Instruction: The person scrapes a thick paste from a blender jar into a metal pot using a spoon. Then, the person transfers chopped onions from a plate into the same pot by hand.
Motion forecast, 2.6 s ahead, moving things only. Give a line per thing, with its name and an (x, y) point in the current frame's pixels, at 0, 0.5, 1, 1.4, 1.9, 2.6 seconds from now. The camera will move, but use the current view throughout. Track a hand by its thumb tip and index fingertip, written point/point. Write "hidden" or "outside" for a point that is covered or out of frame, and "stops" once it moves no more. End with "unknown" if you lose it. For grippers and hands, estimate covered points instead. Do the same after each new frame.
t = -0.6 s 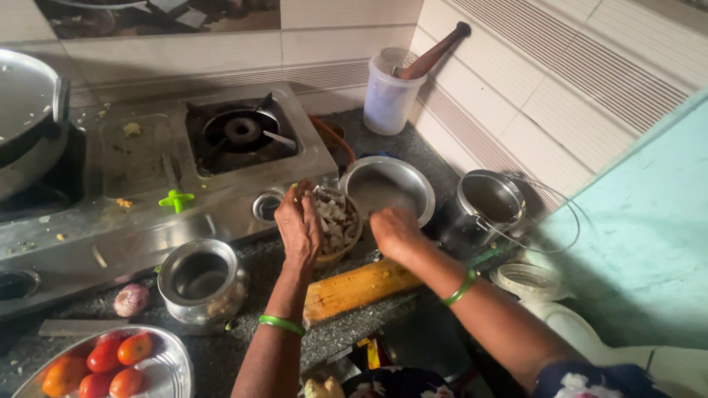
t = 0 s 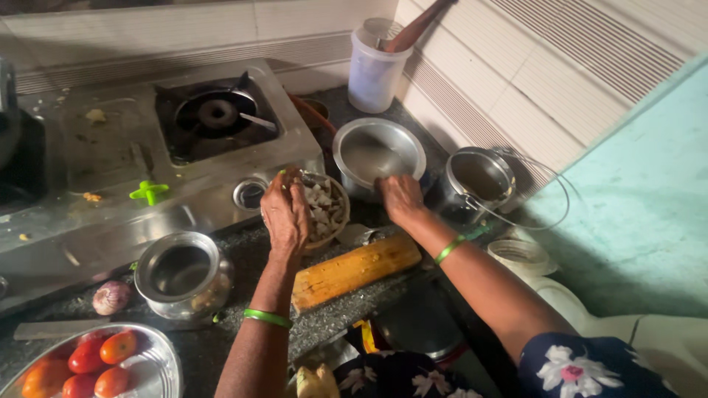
steel bowl of chopped white pieces: (320, 211) (322, 213) (317, 216) (310, 212) (301, 210) (351, 209)
left hand: (294, 180)/(295, 169) (298, 181)/(301, 170) (288, 192)/(292, 173) (259, 214)/(252, 198) (271, 219)/(264, 201) (320, 207)/(312, 178)
right hand: (383, 184)/(379, 183) (332, 216)/(334, 202) (357, 214)/(352, 208) (455, 252)/(451, 245) (441, 247)/(440, 246) (472, 233)/(477, 228)

